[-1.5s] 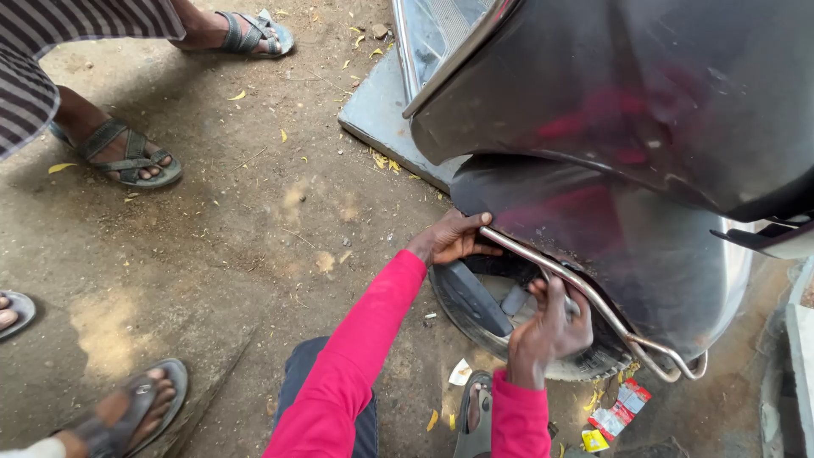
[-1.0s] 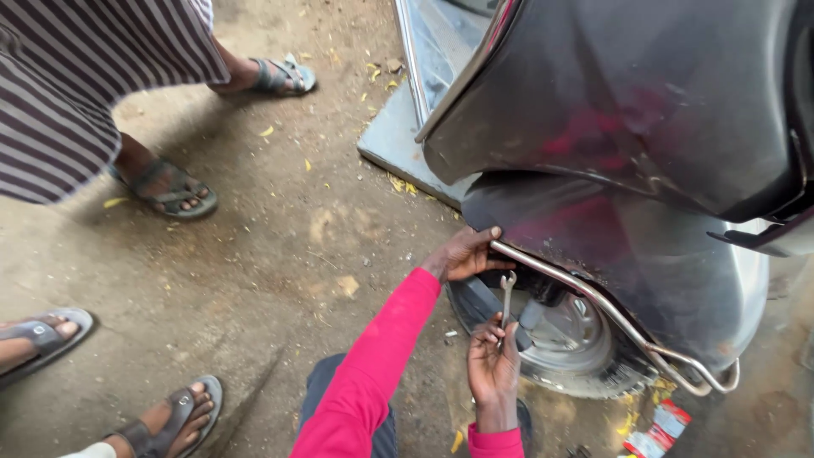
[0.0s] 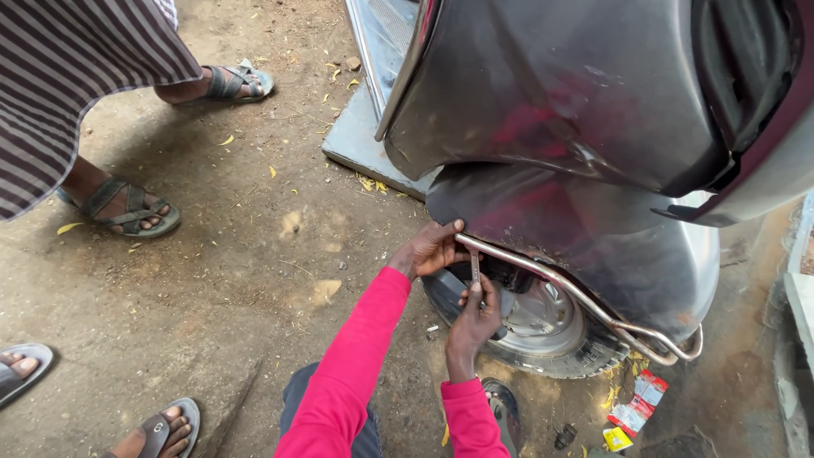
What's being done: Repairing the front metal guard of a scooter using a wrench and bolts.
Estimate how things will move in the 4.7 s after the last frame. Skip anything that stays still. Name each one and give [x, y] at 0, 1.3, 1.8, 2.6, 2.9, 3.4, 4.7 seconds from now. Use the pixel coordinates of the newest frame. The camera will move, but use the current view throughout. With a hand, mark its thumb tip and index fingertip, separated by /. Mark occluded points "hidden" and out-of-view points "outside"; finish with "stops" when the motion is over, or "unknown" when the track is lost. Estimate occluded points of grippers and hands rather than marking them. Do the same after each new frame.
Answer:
small steel wrench: [476, 275] [472, 269] [517, 281] [477, 275] stops
left hand: [460, 222]/[465, 228] [463, 224]/[470, 229] [456, 219]/[466, 214] [455, 218]/[467, 220] [456, 217]/[469, 219] [455, 217]/[464, 220] [445, 213]/[460, 220]
right hand: [475, 284]/[480, 270] [467, 269]/[477, 259] [511, 265]/[520, 256] [474, 281]/[481, 265] [471, 277]/[479, 262] [473, 267]/[479, 253] [464, 271]/[475, 256]

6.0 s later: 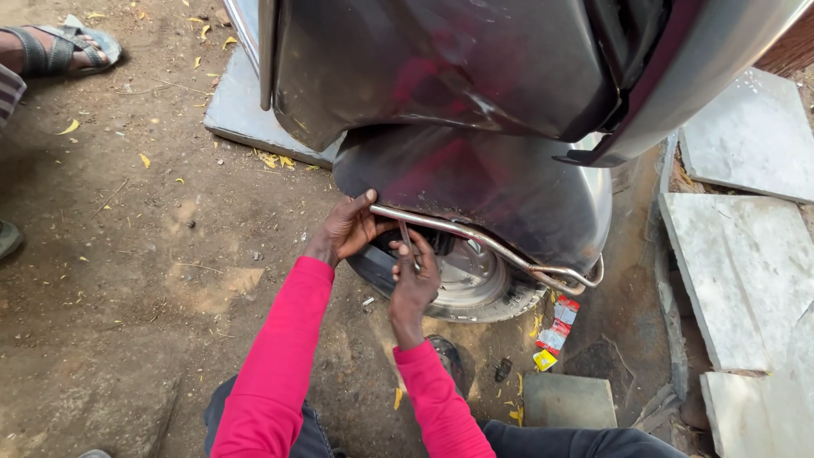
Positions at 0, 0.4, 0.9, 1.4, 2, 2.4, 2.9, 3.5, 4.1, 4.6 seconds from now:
small steel wrench: [408, 246] [391, 232] [433, 242] [410, 245] [395, 237] [434, 249] [396, 237] [434, 239] [403, 241] [402, 240]
right hand: [402, 246]/[410, 229] [387, 230]/[390, 218] [427, 237]/[429, 229] [405, 242]/[412, 228] [395, 235]/[396, 223] [435, 257]/[437, 239] [390, 238]/[399, 223] [425, 231]/[426, 222] [400, 252]/[408, 236] [400, 247]/[406, 231]

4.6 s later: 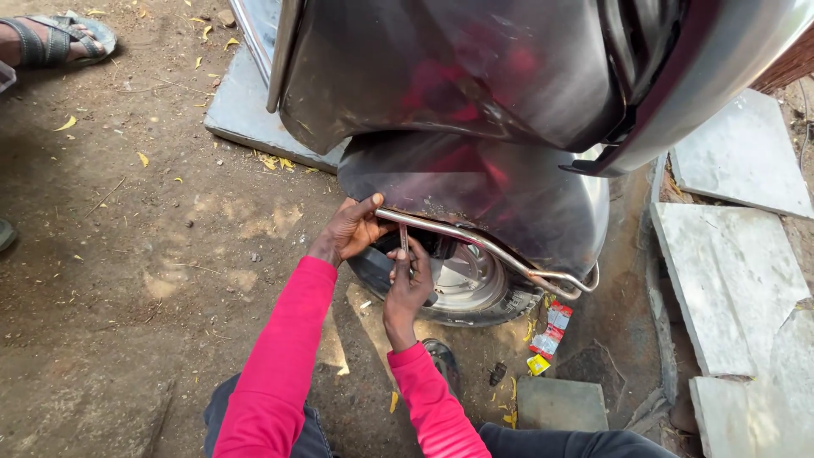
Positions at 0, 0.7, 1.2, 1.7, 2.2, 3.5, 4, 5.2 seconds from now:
small steel wrench: [404, 244] [390, 243] [404, 246] [410, 257] [393, 246] [395, 247] [395, 246] [385, 249]
left hand: [377, 196]/[385, 194] [374, 196]/[383, 195] [374, 200]/[383, 195] [376, 206]/[386, 205] [387, 201]/[395, 204] [376, 204]/[384, 202] [372, 203]/[380, 207] [373, 210]/[376, 218]
right hand: [402, 251]/[408, 236] [386, 248]/[391, 234] [403, 247]/[402, 235] [409, 269]/[412, 253] [386, 244]/[394, 232] [391, 257]/[401, 243] [387, 245]/[391, 234] [377, 250]/[379, 238]

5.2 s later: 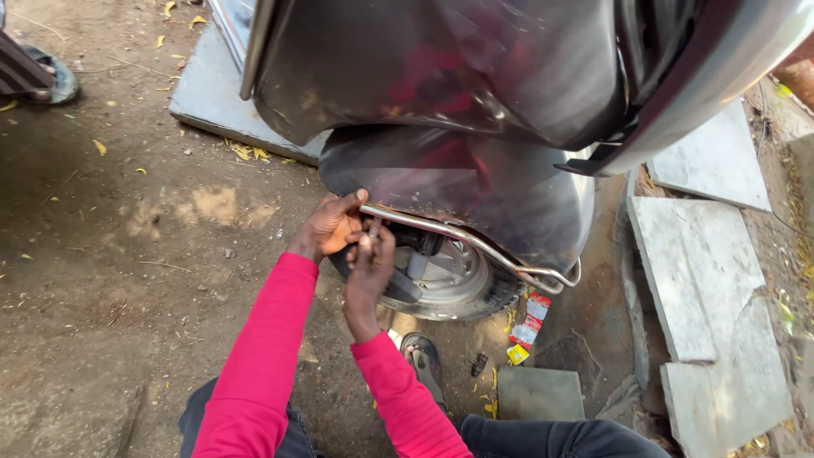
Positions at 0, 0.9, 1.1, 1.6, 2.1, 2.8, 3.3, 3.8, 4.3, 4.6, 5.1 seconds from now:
small steel wrench: [373, 234] [404, 250] [389, 245] [366, 233] [367, 234] [373, 235] [430, 249] [392, 252] [383, 240] [388, 244] [381, 239]
left hand: [360, 195]/[363, 203] [358, 194]/[366, 194] [357, 192]/[363, 199] [360, 191]/[363, 207] [361, 191]/[366, 205] [361, 195]/[366, 199] [358, 196]/[367, 184] [364, 193]/[376, 192] [366, 194]/[373, 196] [364, 192]/[373, 192] [364, 194]/[372, 203]
right hand: [365, 235]/[367, 223] [407, 263]/[407, 245] [389, 250]/[386, 233] [361, 231]/[361, 224] [358, 238]/[365, 226] [365, 239]/[368, 225] [421, 239]/[427, 231] [391, 264]/[397, 244] [378, 242]/[384, 225] [386, 254]/[392, 238] [375, 240]/[379, 226]

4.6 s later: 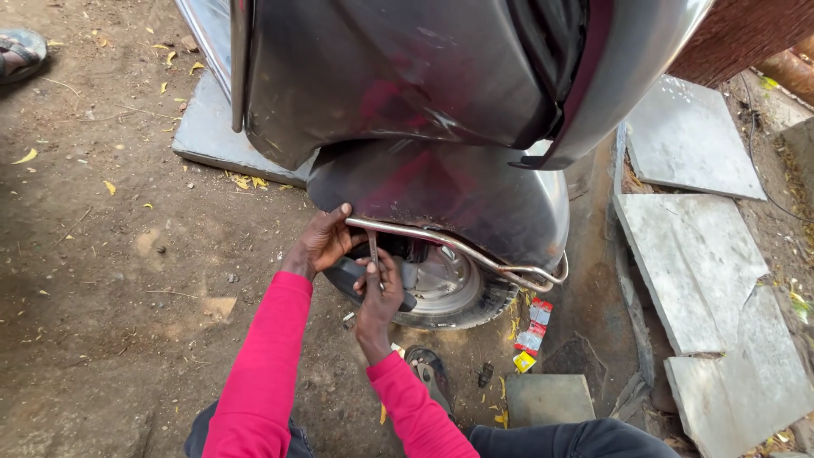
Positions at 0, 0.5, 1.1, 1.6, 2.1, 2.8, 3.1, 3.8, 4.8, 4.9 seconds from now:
small steel wrench: [374, 253] [367, 249] [389, 252] [411, 255] [381, 267] [358, 261] [349, 254] [355, 261] [376, 273] [376, 273]
left hand: [346, 205]/[356, 205] [347, 207]/[357, 215] [340, 206]/[352, 200] [341, 209]/[353, 202] [343, 209]/[353, 195] [343, 215]/[354, 211] [344, 213]/[355, 213] [341, 214]/[361, 218] [354, 222]/[360, 228] [355, 224]/[365, 238]
right hand: [373, 263]/[377, 248] [361, 251]/[364, 237] [383, 247]/[384, 237] [412, 247]/[411, 239] [387, 289]/[379, 276] [353, 269]/[355, 261] [342, 262]/[348, 256] [352, 263]/[353, 248] [372, 286]/[369, 267] [375, 289]/[373, 270]

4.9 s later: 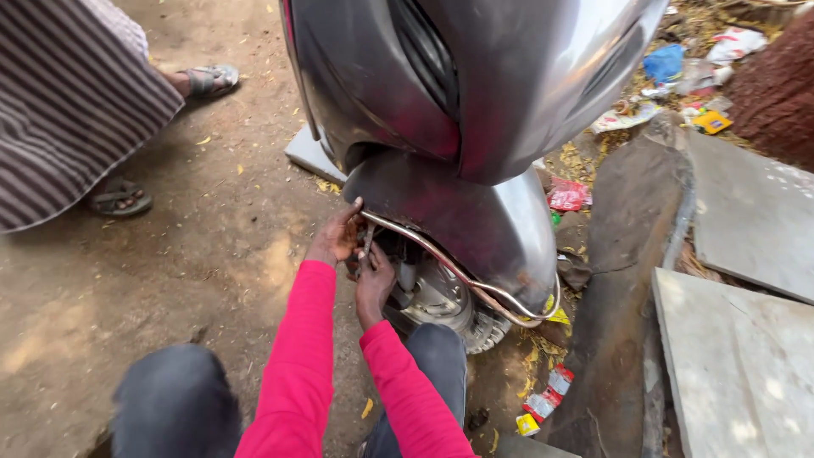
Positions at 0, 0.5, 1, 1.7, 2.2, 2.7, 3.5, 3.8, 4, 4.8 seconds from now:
small steel wrench: [368, 244] [373, 244] [370, 245] [367, 250] [366, 254] [346, 235] [341, 224] [344, 227] [347, 228] [353, 229]
left hand: [360, 199]/[373, 218] [361, 207]/[361, 209] [368, 214]/[378, 221] [353, 211]/[374, 197] [346, 207]/[366, 201] [344, 206]/[364, 196] [346, 209]/[359, 209] [344, 202]/[358, 203] [341, 198]/[357, 199] [336, 195]/[353, 189]
right hand: [362, 255]/[367, 242] [367, 247]/[374, 227] [367, 240]/[374, 228] [389, 240]/[392, 243] [361, 258]/[370, 249] [342, 233]/[352, 229] [336, 226]/[345, 223] [340, 228]/[350, 226] [346, 230]/[356, 226] [352, 233]/[359, 229]

